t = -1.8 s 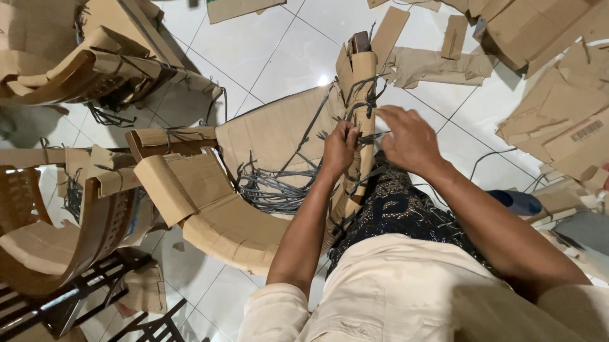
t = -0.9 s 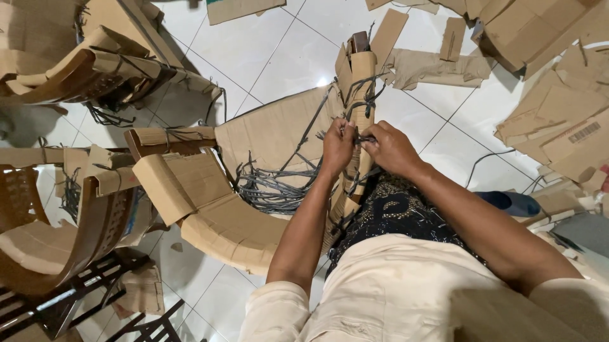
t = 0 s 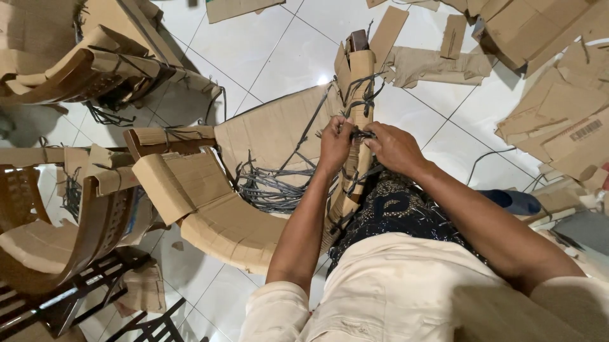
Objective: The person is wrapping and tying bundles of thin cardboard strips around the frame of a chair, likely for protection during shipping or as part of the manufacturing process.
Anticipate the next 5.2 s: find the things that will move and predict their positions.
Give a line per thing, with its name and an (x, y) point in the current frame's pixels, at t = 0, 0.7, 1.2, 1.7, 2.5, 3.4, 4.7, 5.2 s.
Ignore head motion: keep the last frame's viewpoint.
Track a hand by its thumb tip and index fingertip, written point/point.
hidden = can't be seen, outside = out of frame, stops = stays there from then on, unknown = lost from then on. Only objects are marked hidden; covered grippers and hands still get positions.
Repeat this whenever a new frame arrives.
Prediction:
dark grey tying string: (361, 134) (363, 135) (357, 130) (358, 130) (359, 141) (358, 137) (369, 143) (369, 141)
left hand: (348, 119)/(352, 125) (353, 120)/(357, 128) (345, 115)/(356, 124) (356, 143)/(347, 130) (368, 142)/(361, 133) (352, 136)/(359, 135) (349, 152)/(351, 148) (348, 145)/(353, 146)
right hand: (368, 144)/(367, 135) (379, 125)/(377, 120) (370, 135)/(370, 131) (368, 132)/(371, 128) (367, 137)/(366, 140) (366, 136)/(364, 137) (399, 142)/(401, 145) (401, 141)/(401, 144)

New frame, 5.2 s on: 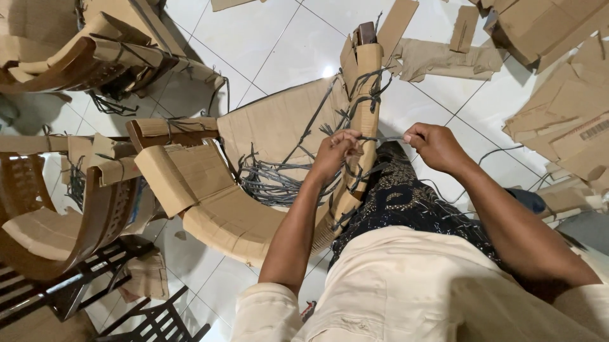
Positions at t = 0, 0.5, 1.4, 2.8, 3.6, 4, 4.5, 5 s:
dark grey tying string: (375, 139) (383, 136) (370, 133) (362, 127) (364, 126) stops
left hand: (353, 142)/(358, 144) (370, 137)/(373, 129) (373, 138)/(370, 139) (368, 135)/(358, 107) (368, 135)/(361, 108) (371, 137)/(367, 114) (364, 131)/(365, 130) (370, 135)/(367, 135)
right hand: (408, 139)/(407, 142) (406, 133)/(405, 134) (377, 130)/(374, 131) (371, 132)/(368, 127) (370, 134)/(368, 128) (374, 136)/(374, 134) stops

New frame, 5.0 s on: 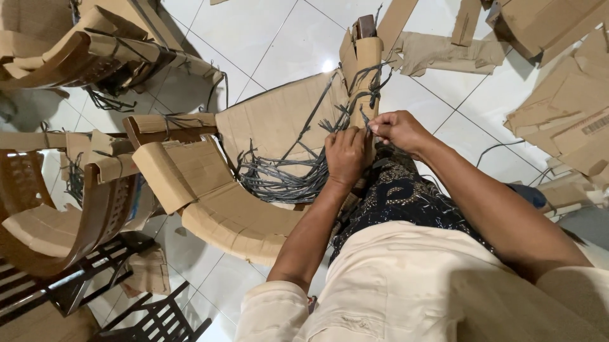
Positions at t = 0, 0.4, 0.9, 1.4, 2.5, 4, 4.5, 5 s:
dark grey tying string: (366, 123) (368, 127) (369, 128) (376, 153) stops
dark grey tying string: hidden hidden hidden hidden hidden (241, 162) (256, 223) (247, 213)
left hand: (369, 131)/(366, 131) (370, 133)/(366, 133) (359, 137)/(358, 138) (338, 154)/(337, 149) (252, 211)/(246, 205) (249, 217)/(246, 211) (244, 210)/(254, 209) (199, 172)/(213, 163)
right hand: (373, 129)/(370, 129) (372, 129)/(372, 126) (380, 123)/(381, 122) (413, 118)/(407, 118) (358, 125)/(350, 118) (253, 177)/(253, 162) (266, 235)/(267, 220) (280, 241)/(279, 233)

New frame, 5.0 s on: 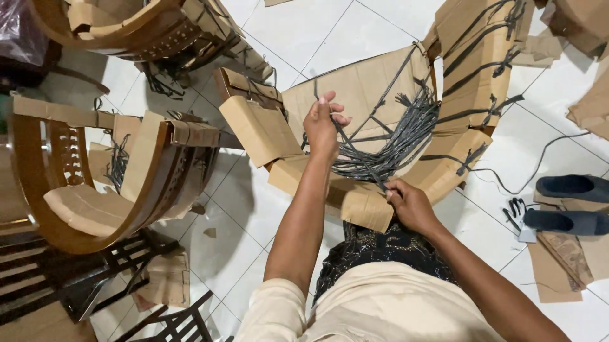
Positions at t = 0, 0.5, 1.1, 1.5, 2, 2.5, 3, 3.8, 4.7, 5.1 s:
dark grey tying string: (360, 157) (355, 185) (318, 136) (328, 146) (344, 121) (352, 117) (396, 159) (444, 149) (451, 148) (453, 148)
left hand: (321, 101)/(333, 95) (357, 121)/(368, 123) (302, 100)/(313, 103) (327, 139)/(311, 123) (274, 119)/(284, 131) (296, 125)/(285, 113) (384, 160)/(381, 152) (412, 155)/(413, 158) (411, 150)/(412, 155) (436, 162)/(433, 164)
right hand: (389, 194)/(385, 187) (377, 135)/(376, 122) (337, 157)/(336, 156) (362, 148)/(363, 158) (406, 121)/(401, 135) (406, 127)/(399, 136) (411, 150)/(408, 161) (480, 139)/(477, 149) (550, 204)/(540, 203) (537, 214)/(525, 213)

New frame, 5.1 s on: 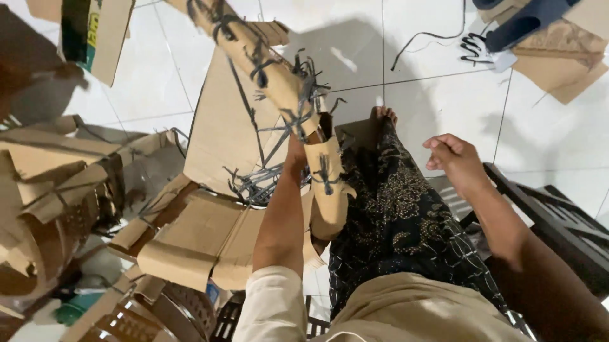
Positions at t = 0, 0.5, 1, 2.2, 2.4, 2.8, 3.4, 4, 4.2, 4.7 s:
dark grey tying string: (335, 103) (339, 110) (334, 124) (309, 164) (308, 163) (311, 170) (308, 177) (309, 160) (311, 156) (303, 158)
left hand: (330, 132)/(333, 132) (328, 133)/(328, 134) (302, 147)/(300, 148) (301, 173)/(305, 169) (299, 171)/(302, 158) (310, 164)/(309, 157) (316, 171)/(321, 168) (306, 161)/(314, 160) (301, 155)/(312, 159) (300, 162)/(309, 169)
right hand: (432, 143)/(425, 145) (352, 113)/(343, 89) (350, 128)/(353, 132) (317, 169)/(311, 162) (310, 166)/(313, 172) (312, 174)/(309, 168) (310, 182)/(298, 167) (316, 161)/(309, 156) (321, 156)/(315, 146) (311, 166)/(303, 155)

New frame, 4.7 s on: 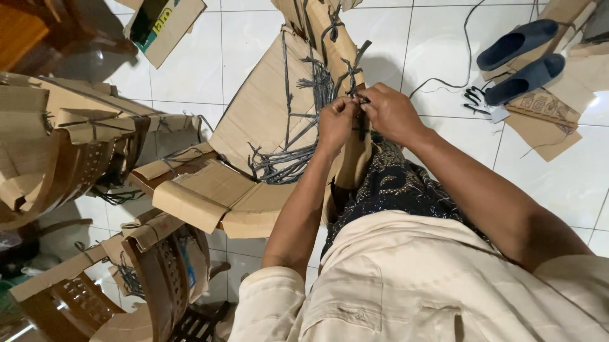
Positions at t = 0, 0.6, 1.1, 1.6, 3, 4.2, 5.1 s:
dark grey tying string: (359, 99) (361, 107) (351, 104) (354, 105) (362, 111) (361, 102) (365, 99)
left hand: (355, 102)/(361, 110) (347, 102)/(348, 113) (342, 97)/(350, 105) (347, 105)/(346, 98) (337, 121)/(341, 125) (359, 103)/(361, 105) (361, 96)/(365, 99)
right hand: (364, 106)/(360, 95) (371, 104)/(370, 100) (357, 109)/(351, 99) (360, 105)/(363, 107) (388, 104)/(397, 112) (369, 98)/(365, 98) (373, 100)/(367, 99)

